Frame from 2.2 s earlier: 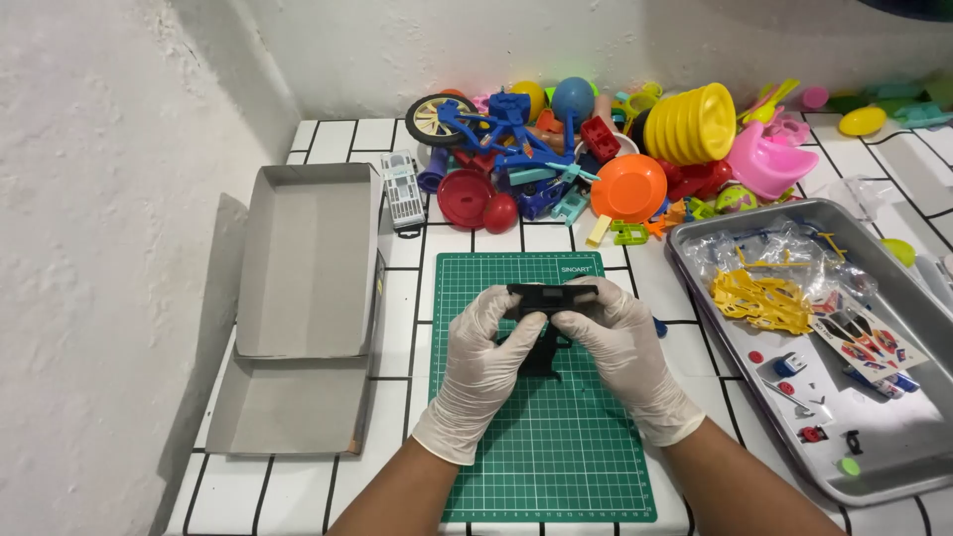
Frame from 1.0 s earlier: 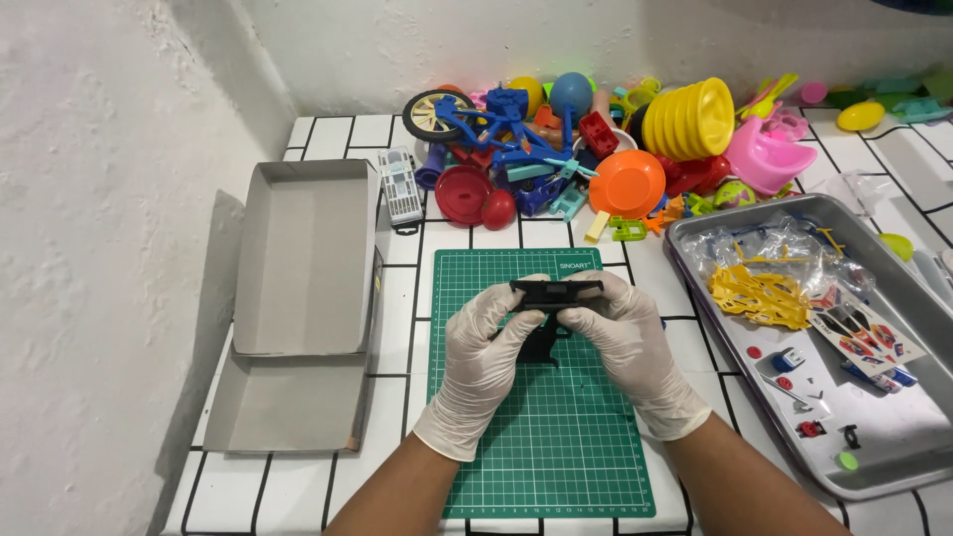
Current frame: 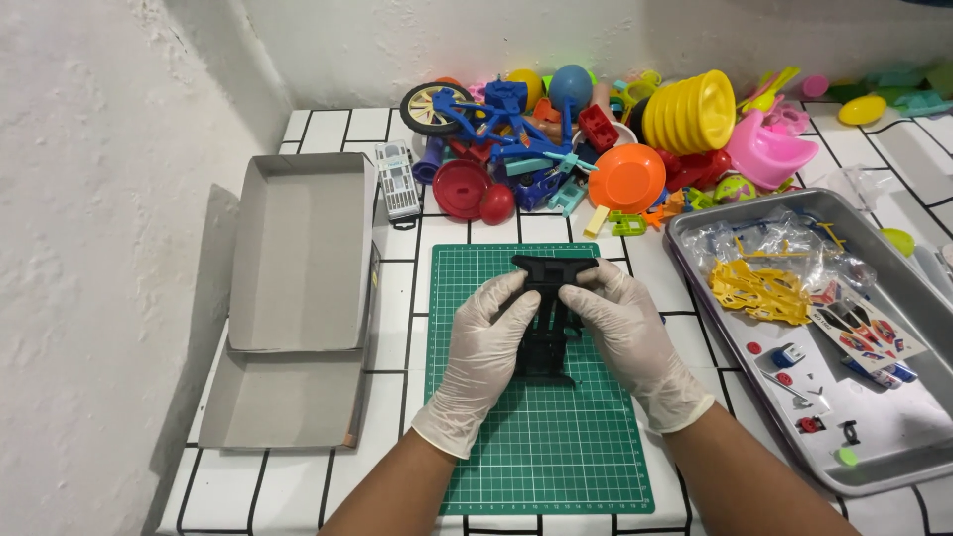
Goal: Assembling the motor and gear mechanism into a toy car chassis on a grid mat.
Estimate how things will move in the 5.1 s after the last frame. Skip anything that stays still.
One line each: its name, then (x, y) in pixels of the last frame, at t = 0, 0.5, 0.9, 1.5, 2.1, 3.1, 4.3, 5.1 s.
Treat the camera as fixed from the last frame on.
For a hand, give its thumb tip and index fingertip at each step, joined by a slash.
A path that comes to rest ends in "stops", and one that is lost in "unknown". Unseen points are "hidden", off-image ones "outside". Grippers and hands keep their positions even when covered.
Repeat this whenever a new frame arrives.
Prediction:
black toy car chassis: (548, 317) (550, 308) (555, 302) (546, 309) (544, 320) (564, 306) (553, 307) (560, 324)
left hand: (536, 295)/(535, 274) (539, 296)/(537, 280) (546, 298)/(546, 278) (541, 293)/(540, 284) (532, 286)/(529, 276) (550, 311)/(546, 290) (534, 297)/(536, 280) (548, 296)/(545, 272)

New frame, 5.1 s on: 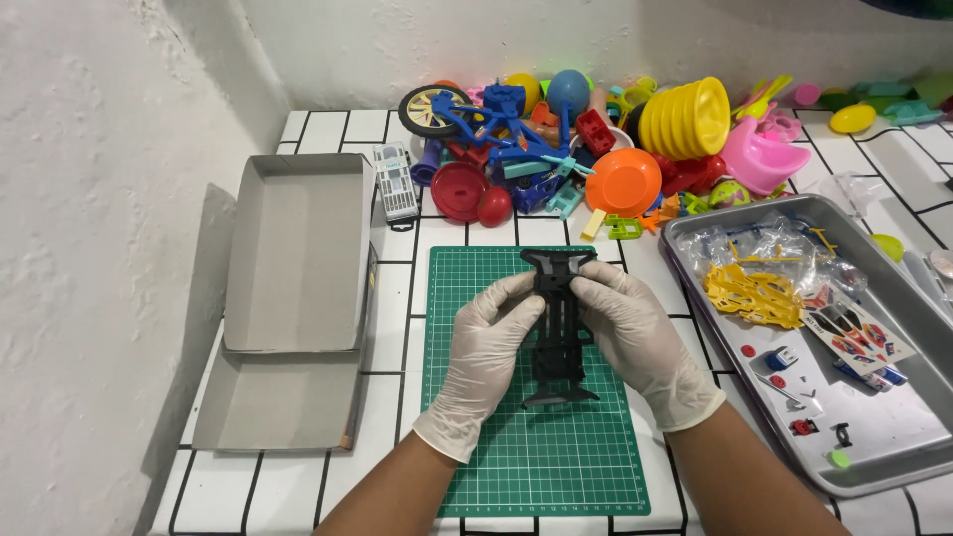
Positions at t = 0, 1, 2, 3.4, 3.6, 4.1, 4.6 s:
black toy car chassis: (558, 326) (575, 310) (577, 311) (555, 328) (555, 328) (553, 333) (551, 342)
left hand: (546, 298)/(544, 274) (560, 319)/(560, 297) (566, 328)/(560, 307) (539, 300)/(537, 289) (538, 296)/(536, 289) (543, 293)/(542, 293) (554, 297)/(552, 296)
right hand: (567, 283)/(565, 275) (565, 314)/(569, 297) (585, 315)/(572, 298) (574, 303)/(567, 285) (573, 295)/(577, 289) (560, 292)/(552, 293) (540, 300)/(543, 307)

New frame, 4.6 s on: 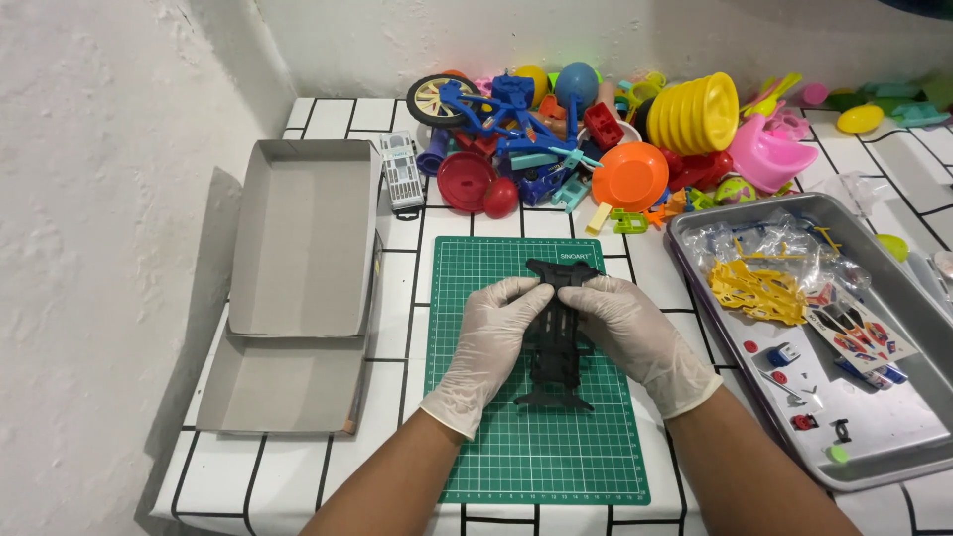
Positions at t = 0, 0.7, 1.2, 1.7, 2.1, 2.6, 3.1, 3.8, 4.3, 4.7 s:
black toy car chassis: (557, 332) (551, 330) (548, 328) (549, 322) (538, 322) (529, 321) (524, 311) (511, 302) stops
left hand: (561, 287)/(558, 287) (549, 283)/(540, 281) (548, 282)/(540, 281) (543, 279)/(544, 276) (535, 289)/(532, 269) (530, 292)/(525, 272) (524, 282)/(514, 264) (512, 270)/(500, 255) (507, 268)/(496, 254) (505, 266)/(498, 253)
right hand: (547, 290)/(550, 297) (552, 295)/(553, 297) (555, 308)/(558, 249) (562, 295)/(573, 273) (581, 287)/(570, 271) (630, 244)/(616, 259) (670, 230)/(658, 267) (623, 268)/(607, 258) (591, 287)/(588, 272) (594, 281)/(587, 272)

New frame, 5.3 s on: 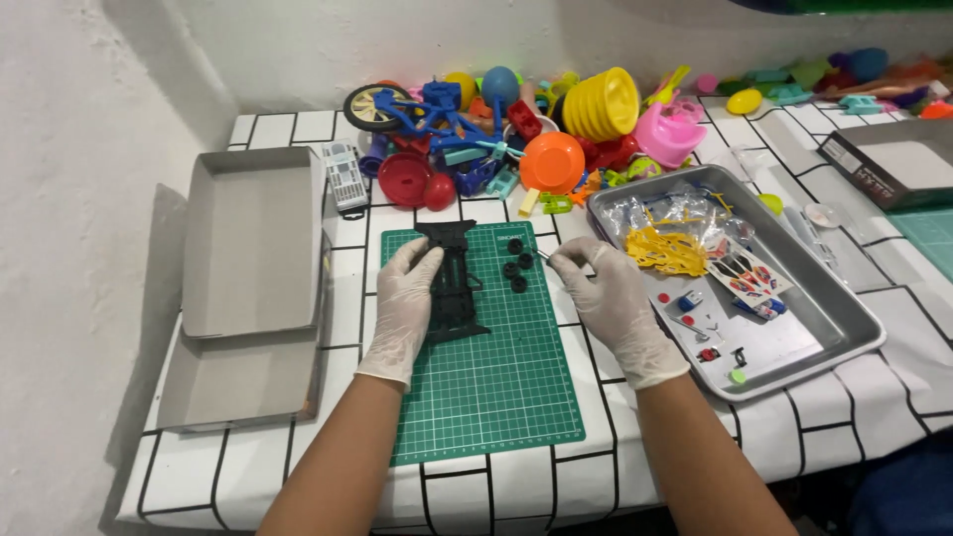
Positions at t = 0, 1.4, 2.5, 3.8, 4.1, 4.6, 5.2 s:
black toy car chassis: (450, 280) (450, 276) (456, 269) (461, 228) (460, 231) (455, 226) (452, 225)
small thin metal piece: hidden (705, 302) (482, 312) (486, 223) (483, 229) (466, 246) (463, 239)
left hand: (444, 249)/(433, 238) (438, 248)/(426, 233) (440, 242)/(437, 235) (456, 233)/(443, 203) (454, 234)/(445, 208) (451, 228)/(443, 201) (450, 229)/(440, 200)
right hand: (550, 261)/(551, 256) (734, 303)/(718, 298) (495, 297)/(498, 285) (493, 226)/(489, 212) (491, 232)/(488, 226) (470, 249)/(470, 244) (470, 244)/(473, 247)

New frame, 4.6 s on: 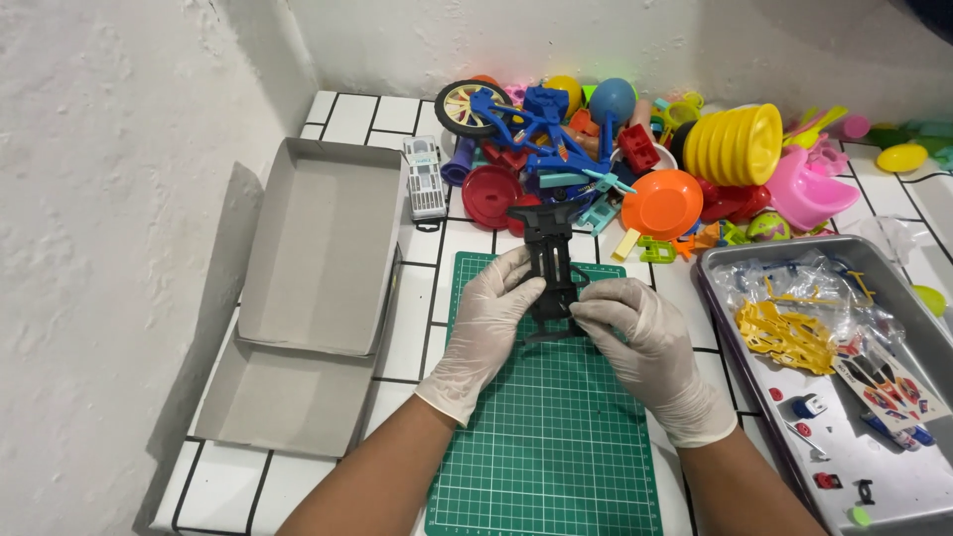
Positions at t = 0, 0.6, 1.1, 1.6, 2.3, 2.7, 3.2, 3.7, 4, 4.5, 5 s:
small thin metal piece: (567, 307) (562, 295) (558, 299) (553, 310) (550, 309) (546, 313) hidden hidden hidden hidden hidden
left hand: (550, 278)/(542, 241) (549, 280)/(540, 241) (550, 280)/(539, 236) (550, 280)/(540, 236) (544, 275)/(534, 234) (547, 279)/(537, 239) (566, 309)/(554, 244) (560, 307)/(554, 249) (556, 304)/(550, 250) (548, 293)/(549, 242) (557, 299)/(548, 245)
right hand: (571, 311)/(573, 307) (570, 303)/(573, 307) (561, 310)/(562, 306) (560, 313)/(558, 307) (557, 312)/(582, 269) (551, 314)/(575, 251) (560, 310)/(581, 249) (564, 310)/(582, 255) (573, 311)/(580, 258) (576, 310)/(579, 260) (563, 321)/(568, 267)

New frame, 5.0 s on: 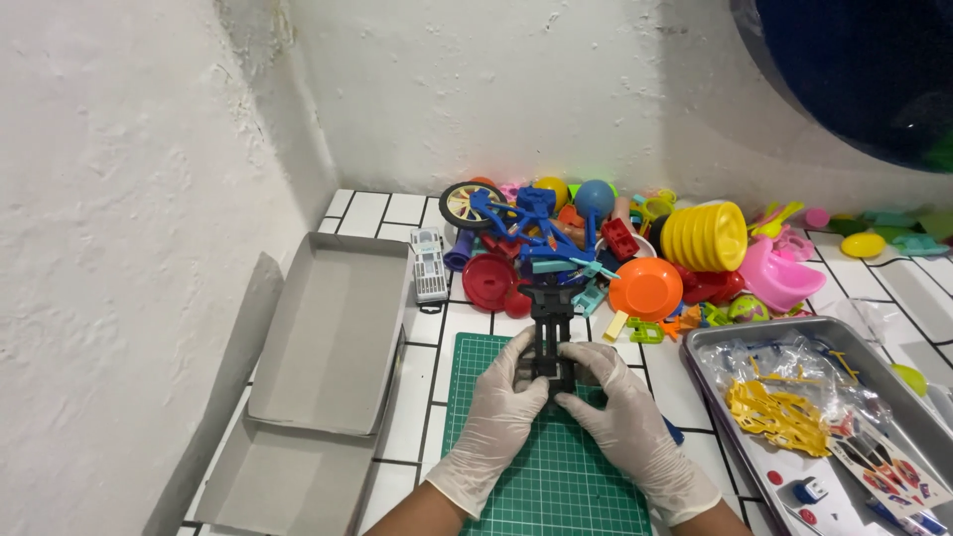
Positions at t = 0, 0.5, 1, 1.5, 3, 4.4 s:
left hand: (551, 376)/(541, 325) (540, 384)/(534, 321) (540, 387)/(535, 320) (539, 387)/(535, 324) (564, 380)/(545, 330) (546, 375)/(516, 318)
right hand: (558, 397)/(560, 345) (549, 400)/(551, 357) (553, 401)/(552, 358) (552, 401)/(551, 363) (572, 426)/(583, 361) (634, 406)/(626, 394)

